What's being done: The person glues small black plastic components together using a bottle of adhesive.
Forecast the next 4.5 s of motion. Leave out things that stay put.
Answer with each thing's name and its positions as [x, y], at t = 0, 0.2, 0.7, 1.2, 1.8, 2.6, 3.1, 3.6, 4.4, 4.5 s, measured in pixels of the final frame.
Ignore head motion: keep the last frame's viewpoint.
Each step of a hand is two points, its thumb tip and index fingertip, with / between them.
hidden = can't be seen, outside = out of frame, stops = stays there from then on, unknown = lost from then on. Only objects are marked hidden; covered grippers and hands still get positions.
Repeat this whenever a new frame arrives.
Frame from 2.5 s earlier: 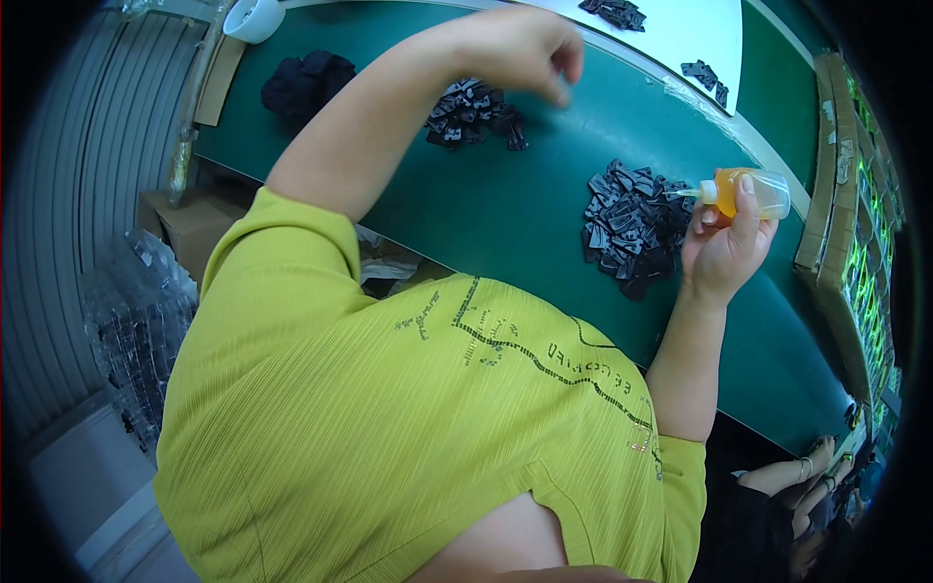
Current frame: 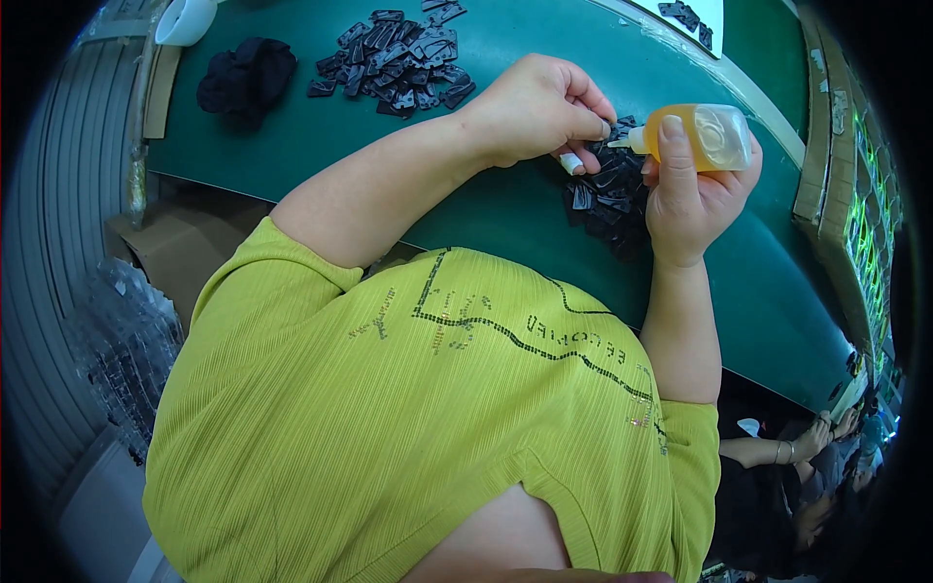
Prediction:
glue squeeze bottle with amber adhesive: [692, 138] [689, 133] [779, 160] [808, 196] [774, 182] [767, 174] [768, 179] [757, 172] [815, 214] [814, 213]
right hand: [665, 126]/[710, 113] [665, 123]/[711, 111] [803, 163]/[785, 142] [823, 196]/[812, 178] [760, 163]/[787, 170] [746, 156]/[777, 162] [755, 164]/[777, 169] [737, 157]/[765, 155] [818, 200]/[816, 202] [817, 200]/[816, 201]

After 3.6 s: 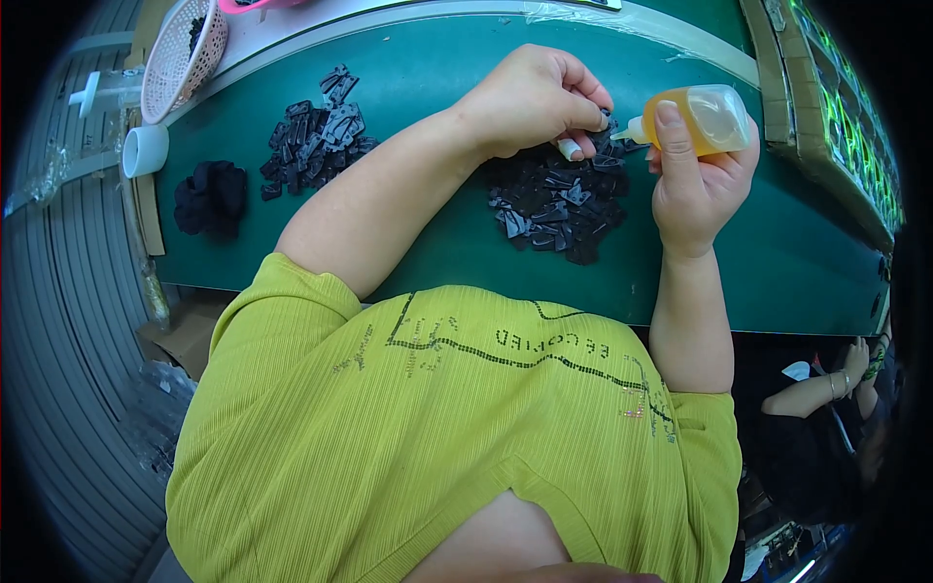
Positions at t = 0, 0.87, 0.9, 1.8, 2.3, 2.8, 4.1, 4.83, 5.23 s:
glue squeeze bottle with amber adhesive: [692, 121] [778, 140] [776, 140] [722, 111] [714, 117] [706, 111] [758, 132] [724, 114] [726, 115]
small black plastic piece: hidden [642, 134] [644, 137] [627, 113] [623, 111] [627, 111] hidden hidden hidden
left hand: [608, 121]/[604, 109] [641, 126]/[623, 101] [641, 137]/[624, 112] [624, 117]/[623, 103] [626, 112]/[622, 100] [627, 110]/[619, 98] [627, 119]/[603, 106] [626, 123]/[622, 106] [626, 124]/[623, 107]
right hand: [663, 116]/[698, 96] [775, 123]/[775, 124] [773, 123]/[775, 124] [698, 98]/[730, 96] [688, 108]/[720, 97] [675, 104]/[711, 89] [746, 113]/[761, 115] [698, 101]/[733, 98] [702, 102]/[736, 100]

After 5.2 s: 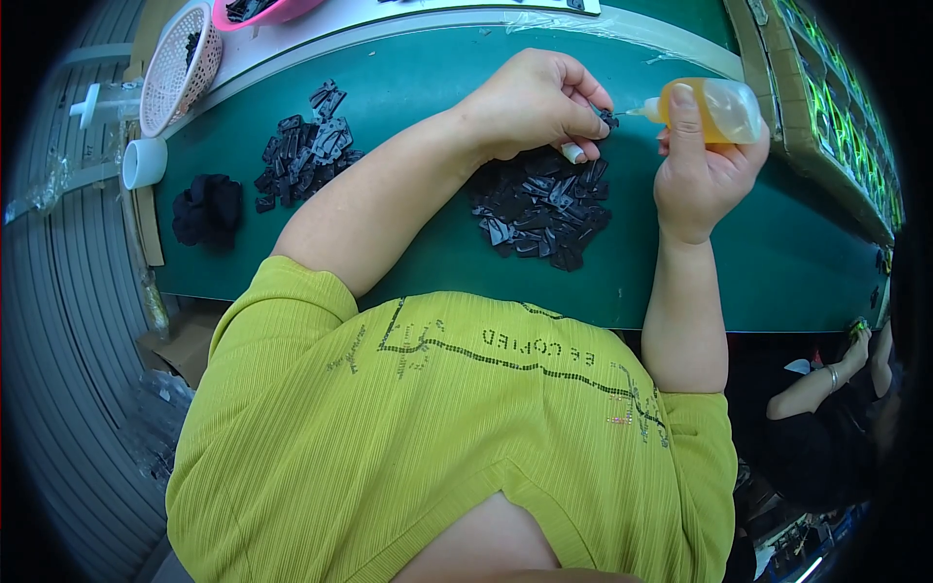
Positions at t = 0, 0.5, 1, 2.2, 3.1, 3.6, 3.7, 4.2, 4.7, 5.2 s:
glue squeeze bottle with amber adhesive: [706, 111] [694, 115] [708, 110] [701, 104] [693, 108] [690, 104] [704, 109] [682, 111] [674, 106] [722, 108]
left hand: [607, 127]/[604, 110] [605, 120]/[600, 106] [602, 112]/[598, 98] [544, 119]/[547, 99] [592, 123]/[594, 111] [595, 125]/[597, 112] [593, 123]/[595, 111] [594, 120]/[592, 109] [594, 116]/[593, 106] outside
right hand: [679, 99]/[716, 95] [670, 108]/[701, 96] [688, 100]/[717, 93] [677, 83]/[707, 86] [663, 98]/[703, 89] [658, 94]/[699, 86] [674, 95]/[709, 91] [656, 104]/[686, 91] [647, 99]/[683, 84] [715, 91]/[721, 94]

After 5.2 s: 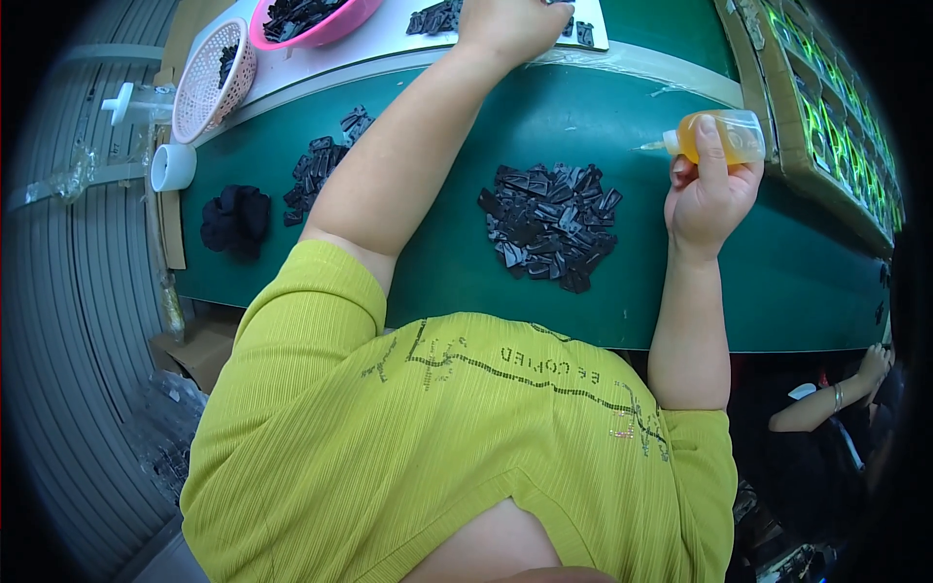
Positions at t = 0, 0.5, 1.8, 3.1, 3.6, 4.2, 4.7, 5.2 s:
glue squeeze bottle with amber adhesive: [717, 137] [722, 137] [704, 142] [686, 142] [704, 140] [742, 146] [737, 146] [708, 143]
small black plastic piece: hidden hidden hidden hidden hidden hidden [626, 167] [615, 150]
left hand: [571, 13]/[566, 14] [594, 175]/[582, 160] [609, 149]/[607, 138] [610, 144]/[607, 139] [608, 142]/[604, 137] [610, 107]/[591, 91] [626, 171]/[617, 162] [612, 159]/[619, 134]
right hand: [711, 121]/[717, 124] [715, 121]/[722, 124] [684, 129]/[713, 125] [667, 135]/[690, 122] [685, 127]/[705, 121] [735, 128]/[739, 129] [734, 130]/[740, 131] [687, 129]/[715, 129]

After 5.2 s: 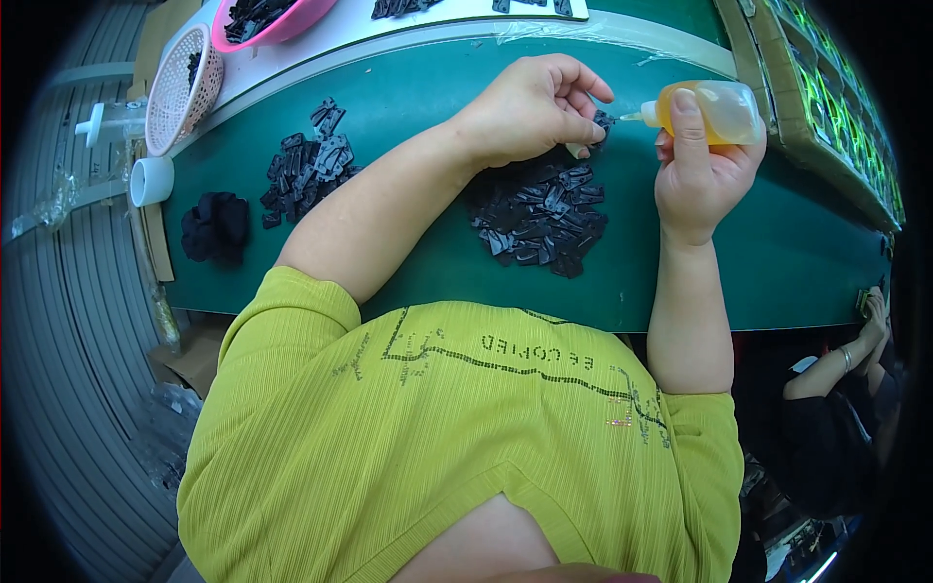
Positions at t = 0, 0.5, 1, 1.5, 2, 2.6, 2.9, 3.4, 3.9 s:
glue squeeze bottle with amber adhesive: [704, 112] [698, 109] [697, 115] [684, 113] [719, 110] [719, 113] [695, 107] stops
small black plastic piece: hidden hidden hidden hidden hidden [598, 145] [589, 122] stops
left hand: [599, 132]/[606, 105] [600, 138]/[603, 113] [598, 129]/[599, 108] [598, 127]/[598, 108] outside [586, 159]/[567, 144] [591, 127]/[589, 115] [593, 130]/[592, 117] [590, 121]/[588, 114]
right hand: [681, 98]/[711, 97] [670, 97]/[705, 93] [681, 107]/[706, 97] [656, 108]/[690, 92] [710, 93]/[718, 92] [706, 100]/[720, 96] [670, 98]/[700, 90] [655, 98]/[691, 85] [672, 101]/[692, 89]

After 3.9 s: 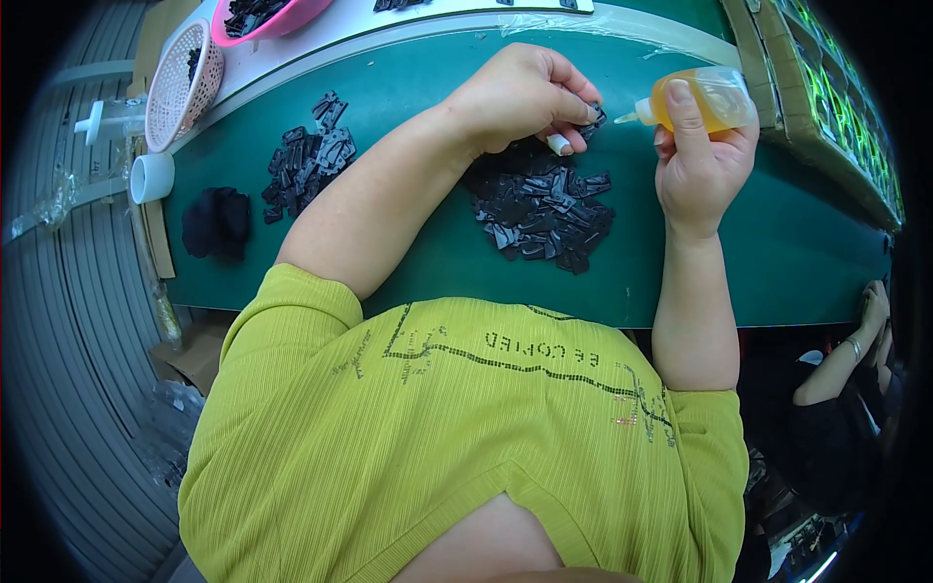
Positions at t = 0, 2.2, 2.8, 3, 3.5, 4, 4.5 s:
glue squeeze bottle with amber adhesive: [700, 101] [731, 106] [702, 100] [700, 100] [707, 102] [685, 102] [733, 97]
small black plastic piece: hidden [610, 134] [604, 115] [605, 116] [604, 118] [603, 119] [601, 111]
left hand: [597, 114]/[594, 107] [598, 140]/[584, 128] [604, 120]/[603, 107] [606, 121]/[604, 107] [604, 115]/[603, 105] [604, 113]/[601, 105] [601, 103]/[599, 96]
right hand: [680, 94]/[700, 83] [722, 91]/[730, 89] [674, 89]/[709, 81] [673, 90]/[706, 82] [687, 92]/[711, 85] [656, 98]/[685, 81] [727, 83]/[725, 83]

